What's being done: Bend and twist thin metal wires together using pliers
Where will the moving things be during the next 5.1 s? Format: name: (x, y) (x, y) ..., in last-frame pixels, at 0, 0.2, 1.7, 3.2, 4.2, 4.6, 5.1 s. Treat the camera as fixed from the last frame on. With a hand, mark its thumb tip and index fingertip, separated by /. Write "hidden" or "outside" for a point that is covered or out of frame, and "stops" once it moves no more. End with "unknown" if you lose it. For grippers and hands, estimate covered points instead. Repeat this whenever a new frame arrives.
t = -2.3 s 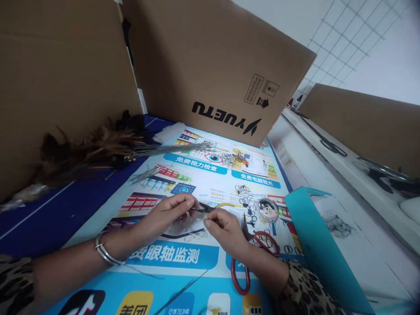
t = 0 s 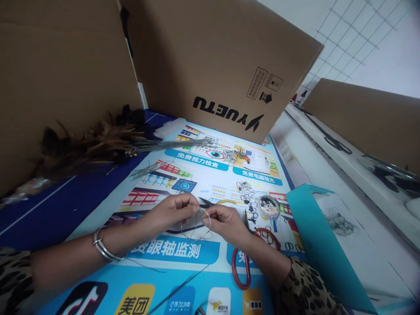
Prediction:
left hand: (200, 207)/(196, 213) (201, 207)/(195, 212) (198, 217)/(195, 212) (193, 195)/(193, 202) (197, 204)/(201, 210) (197, 202)/(199, 213) (196, 196)/(200, 207)
right hand: (204, 222)/(203, 221) (204, 221)/(204, 221) (210, 215)/(209, 217) (215, 207)/(213, 204) (212, 209)/(212, 206) (211, 212)/(209, 207) (213, 208)/(211, 204)

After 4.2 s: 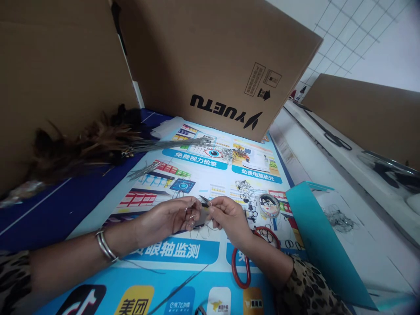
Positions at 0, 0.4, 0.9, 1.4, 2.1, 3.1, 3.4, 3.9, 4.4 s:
thin silver wire: (201, 215) (200, 215) (200, 213) (201, 211) (202, 212) (199, 206) stops
left hand: (195, 204)/(199, 210) (195, 202)/(197, 213) (194, 196)/(198, 207) (196, 200)/(197, 202) (200, 207)/(201, 202) (195, 206)/(196, 195) (194, 202)/(192, 200) (196, 207)/(199, 207) (198, 206)/(197, 206)
right hand: (211, 208)/(210, 206) (209, 211)/(208, 207) (211, 207)/(210, 204) (210, 211)/(211, 200) (211, 211)/(209, 211) (204, 217)/(205, 206) (213, 206)/(212, 199) (213, 207)/(208, 198) (210, 210)/(203, 201)

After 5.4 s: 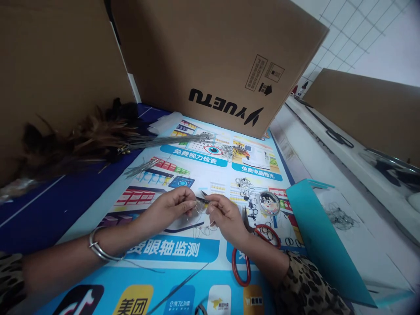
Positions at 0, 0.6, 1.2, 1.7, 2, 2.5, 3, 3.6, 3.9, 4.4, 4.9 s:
left hand: (197, 201)/(193, 204) (193, 193)/(191, 200) (193, 194)/(192, 200) (192, 207)/(198, 204) (194, 209)/(200, 209) (193, 211)/(199, 203) (194, 206)/(197, 196) (193, 205)/(195, 205) stops
right hand: (210, 207)/(206, 198) (209, 216)/(209, 204) (213, 206)/(208, 205) (211, 207)/(206, 207) (208, 212)/(205, 204) (209, 209)/(209, 208) (202, 220)/(203, 204) (207, 211)/(207, 203) (207, 211)/(206, 203) (208, 214)/(208, 201) (209, 211)/(209, 200)

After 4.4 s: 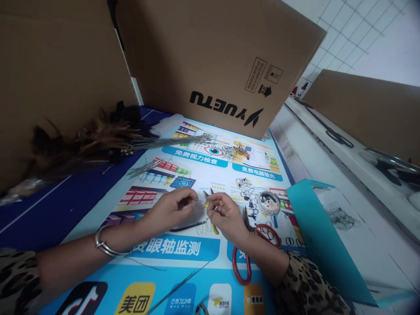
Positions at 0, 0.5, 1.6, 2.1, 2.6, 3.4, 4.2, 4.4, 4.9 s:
left hand: (192, 205)/(196, 203) (193, 204)/(196, 203) (190, 198)/(193, 193) (192, 201)/(192, 201) (191, 197)/(190, 195) (198, 210)/(202, 195) (191, 207)/(198, 194) (191, 203)/(197, 195) (195, 208)/(204, 191)
right hand: (208, 213)/(208, 200) (209, 210)/(209, 199) (212, 205)/(211, 209) (214, 202)/(215, 205) (217, 198)/(216, 202) (216, 199)/(211, 206) (213, 199)/(211, 206) (214, 199)/(212, 206) (218, 196)/(215, 203)

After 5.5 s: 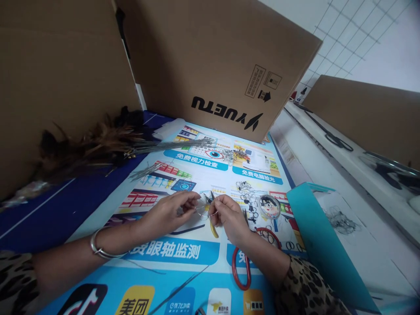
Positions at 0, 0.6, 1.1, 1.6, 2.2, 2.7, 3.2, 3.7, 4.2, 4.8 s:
left hand: (192, 210)/(200, 199) (194, 208)/(196, 207) (194, 208)/(196, 208) (194, 209)/(196, 209) (195, 209)/(198, 205) (196, 206)/(200, 201) (193, 198)/(191, 199) (194, 199)/(194, 197) stops
right hand: (218, 200)/(215, 208) (218, 200)/(215, 208) (217, 201)/(215, 209) (216, 203)/(216, 202) (217, 204)/(220, 197) (217, 204)/(220, 196) (214, 206)/(216, 199) (213, 207)/(216, 200) (213, 208)/(212, 205) (214, 207)/(212, 202)

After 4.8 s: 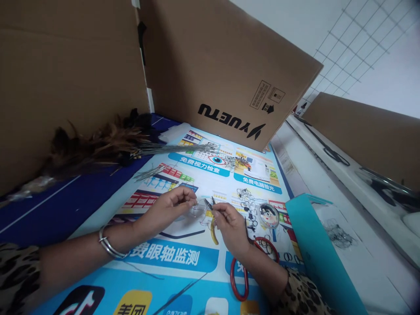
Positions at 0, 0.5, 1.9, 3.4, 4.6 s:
left hand: (197, 202)/(195, 200) (196, 204)/(195, 205) (200, 213)/(199, 215) (201, 213)/(199, 215) (203, 216)/(201, 215)
right hand: (215, 213)/(213, 208) (216, 213)/(214, 208) (213, 214)/(210, 218) stops

